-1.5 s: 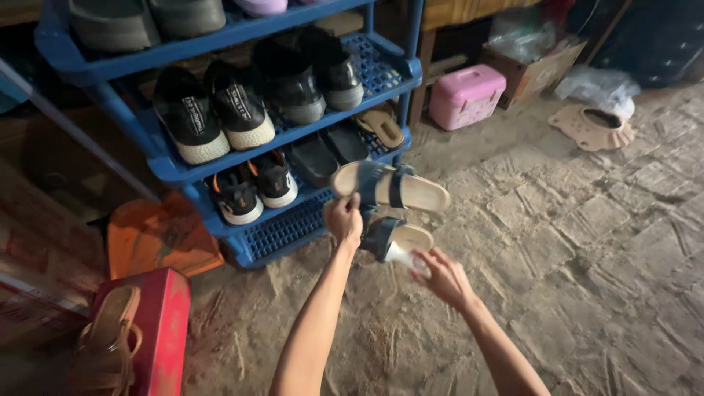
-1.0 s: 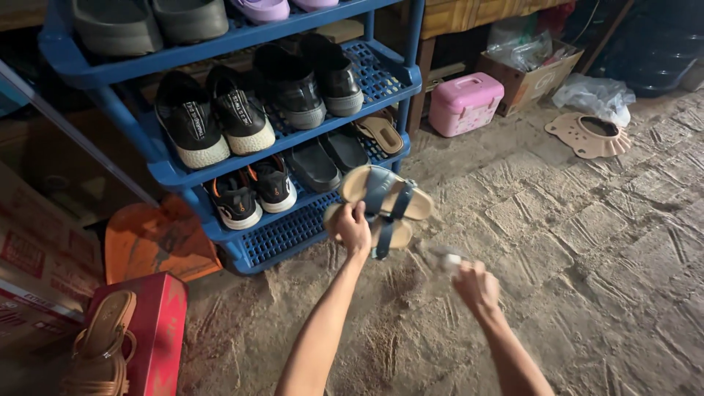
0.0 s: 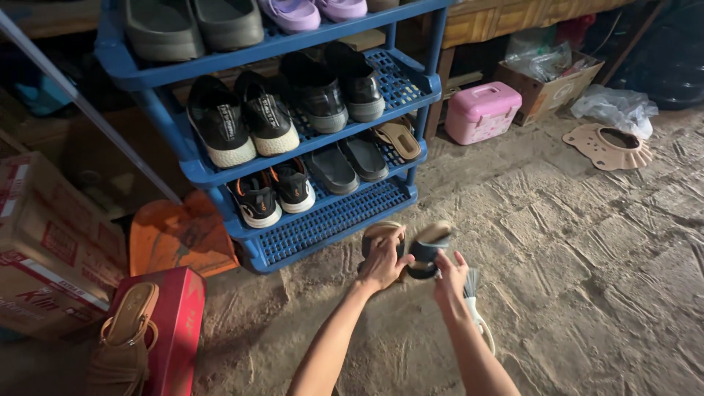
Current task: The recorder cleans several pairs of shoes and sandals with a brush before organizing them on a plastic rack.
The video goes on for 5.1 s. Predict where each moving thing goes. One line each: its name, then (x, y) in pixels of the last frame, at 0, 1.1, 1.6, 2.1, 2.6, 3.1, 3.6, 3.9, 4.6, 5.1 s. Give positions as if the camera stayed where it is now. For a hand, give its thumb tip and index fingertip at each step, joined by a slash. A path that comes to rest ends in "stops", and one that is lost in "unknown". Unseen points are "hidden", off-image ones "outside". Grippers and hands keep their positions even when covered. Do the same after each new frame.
blue-strapped beige sandal: (429, 249) (435, 257) (423, 261) (421, 264) (415, 267) (410, 253) (349, 218) (311, 222) (297, 222) (297, 226)
blue-strapped beige sandal: (382, 244) (415, 257) (389, 261) (393, 255) (376, 255) (376, 251) (333, 235) (299, 238) (275, 235) (277, 239)
left hand: (414, 258)/(402, 228) (420, 246)/(420, 244) (408, 245)/(403, 243) (402, 265)/(410, 238) (390, 248)/(378, 226) (369, 263)/(356, 246) (319, 233)/(314, 220) (280, 226)/(277, 214) (299, 246)/(271, 228) (300, 250)/(276, 232)
right hand: (440, 248)/(455, 249) (452, 234)/(448, 229) (442, 242)/(439, 235) (420, 274)/(429, 235) (399, 279)/(414, 267) (393, 260)/(400, 257) (347, 224)/(350, 225) (308, 215)/(311, 217) (308, 251)/(316, 221) (312, 256)/(314, 226)

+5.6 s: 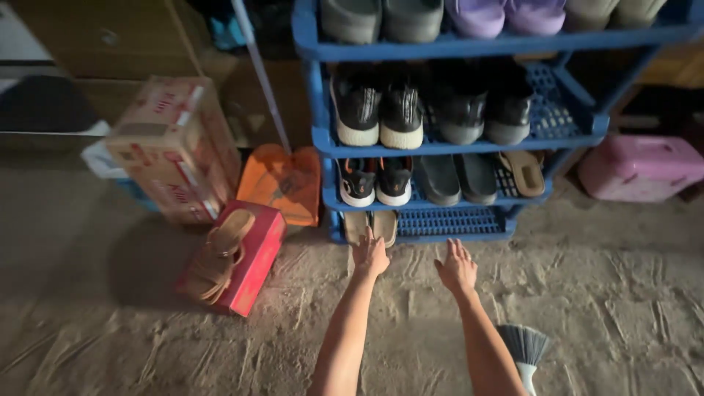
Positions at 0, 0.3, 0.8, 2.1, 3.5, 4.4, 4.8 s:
red shoebox: (240, 257) (240, 257) (240, 257) (434, 315) (502, 320) stops
tan strappy sandal: (219, 255) (219, 255) (219, 255) (466, 324) (586, 349) outside outside
tan strappy sandal: hidden hidden hidden hidden (517, 325) outside outside
left hand: (391, 257)/(379, 237) (348, 225)/(339, 194) (235, 228)/(210, 221) (423, 328)/(410, 324) (511, 331)/(496, 320) outside/(663, 386) (589, 340)/(594, 341)
right hand: (434, 260)/(450, 235) (414, 236)/(437, 205) (289, 241)/(316, 224) (491, 349)/(481, 325) (604, 339)/(611, 340) outside outside

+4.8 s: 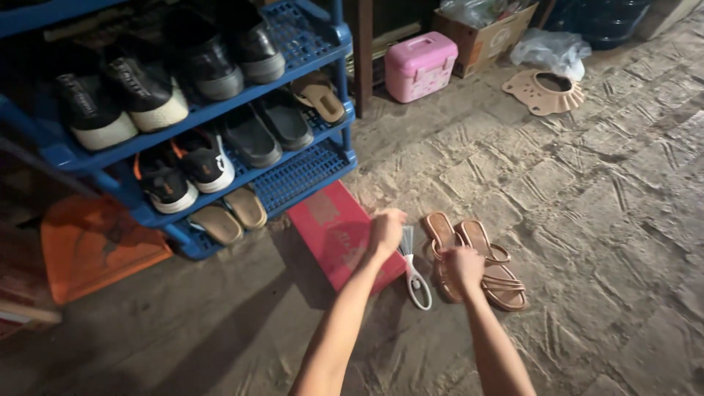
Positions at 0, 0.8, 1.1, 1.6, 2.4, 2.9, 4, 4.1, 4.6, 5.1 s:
white hand brush with gray bristles: (410, 267) (398, 257) (398, 245) (283, 246) (285, 263) (315, 265) (369, 212) (360, 194) (370, 196) (366, 254)
red shoebox: (342, 239) (342, 239) (342, 236) (324, 252) (313, 271) (315, 267) (324, 226) (325, 207) (311, 205) (299, 187)
left hand: (399, 217)/(403, 216) (305, 237)/(301, 242) (315, 238)/(328, 245) (295, 245)/(304, 246) (283, 253)/(289, 248) (287, 249)/(295, 245) (322, 230)/(312, 213) (326, 226)/(316, 210) (323, 228)/(303, 204) (314, 211)/(295, 194)
right hand: (442, 253)/(452, 255) (407, 266)/(419, 264) (404, 263)/(425, 251) (330, 259)/(326, 232) (330, 271)/(321, 253) (357, 272)/(349, 254) (390, 226)/(400, 219) (386, 208)/(399, 189) (397, 218)/(400, 200) (398, 260)/(385, 247)

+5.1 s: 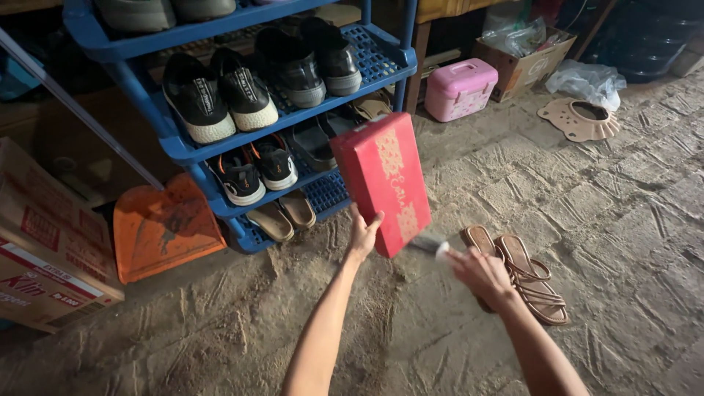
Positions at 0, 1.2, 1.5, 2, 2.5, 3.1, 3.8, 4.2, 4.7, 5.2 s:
white hand brush with gray bristles: (441, 251) (441, 218) (406, 206) (425, 193) (412, 207) (409, 254) (395, 283) (429, 207) (431, 187) (436, 207)
red shoebox: (383, 185) (387, 185) (404, 205) (404, 213) (398, 212) (387, 189) (391, 198) (402, 212) (398, 215) (383, 208)
left hand: (383, 211)/(363, 194) (384, 214)/(367, 194) (394, 224)/(374, 197) (397, 234)/(377, 203) (391, 227)/(371, 202) (385, 214)/(367, 192) (388, 222)/(368, 200) (378, 249)/(364, 210) (376, 261)/(366, 218) (358, 231)/(355, 213)
right hand: (456, 264)/(443, 250) (448, 239)/(448, 221) (422, 224)/(421, 202) (424, 222)/(423, 198) (424, 224)/(428, 201) (422, 271)/(415, 247) (423, 290)/(411, 271) (455, 218)/(456, 194) (437, 205)/(439, 191) (454, 229)/(455, 211)

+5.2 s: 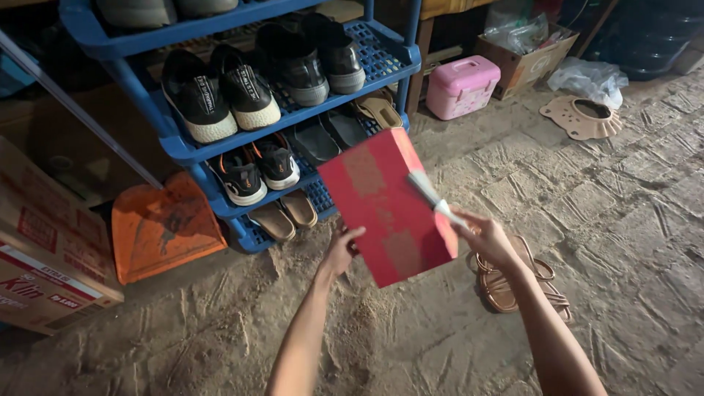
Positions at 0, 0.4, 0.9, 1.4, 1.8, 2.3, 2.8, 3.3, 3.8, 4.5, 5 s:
white hand brush with gray bristles: (440, 206) (448, 197) (465, 245) (475, 245) (469, 250) (394, 274) (412, 235) (416, 277) (468, 247) (447, 324) (447, 324)
red shoebox: (387, 207) (393, 223) (400, 197) (382, 251) (389, 250) (405, 256) (404, 253) (402, 253) (399, 252) (410, 236) (426, 216)
left hand: (362, 229)/(359, 211) (344, 228)/(353, 222) (366, 209)/(372, 211) (377, 242)/(379, 249) (388, 245)/(382, 264) (356, 260)/(337, 258) (373, 265)/(357, 270) (368, 258)/(347, 260) (374, 299)/(370, 260) (365, 217)/(351, 200) (355, 250)/(342, 227)
right hand: (458, 227)/(459, 209) (459, 216)/(461, 201) (469, 263)/(469, 258) (486, 266)/(486, 260) (472, 267)/(478, 260) (408, 292)/(408, 269) (411, 247)/(420, 239) (433, 290)/(437, 277) (472, 261)/(484, 257) (440, 265)/(434, 279) (456, 261)/(448, 259)

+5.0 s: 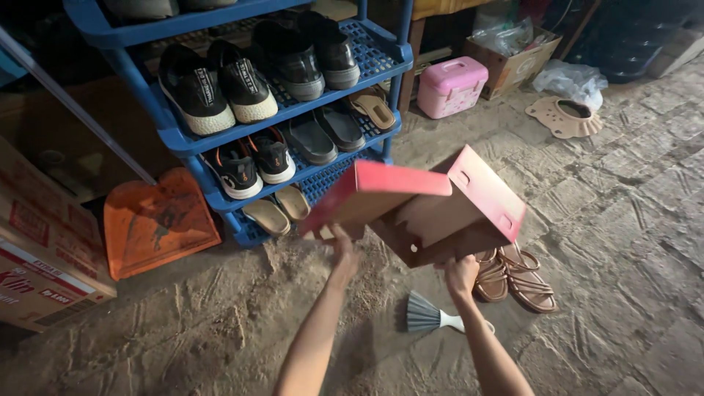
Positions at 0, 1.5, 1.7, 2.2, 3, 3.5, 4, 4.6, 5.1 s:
red shoebox: (424, 209) (408, 201) (403, 197) stops
tan strappy sandal: (491, 272) (491, 272) (491, 272) (493, 243) (490, 220) (433, 234) (478, 233) (463, 237) (482, 214)
left hand: (353, 245)/(339, 223) (367, 242)/(361, 220) (370, 248)/(366, 229) (426, 247)/(429, 246) (402, 238)/(405, 238) (390, 231)/(423, 237) (418, 242)/(407, 244) (457, 254)/(435, 245) (456, 238)/(444, 238)
right hand: (453, 253)/(445, 252) (431, 242)/(425, 246) (442, 255)/(445, 251) (497, 267)/(501, 254) (506, 237)/(500, 240) (447, 256)/(439, 254) (434, 276)/(469, 260) (468, 280)/(472, 262) (492, 244)/(527, 229)

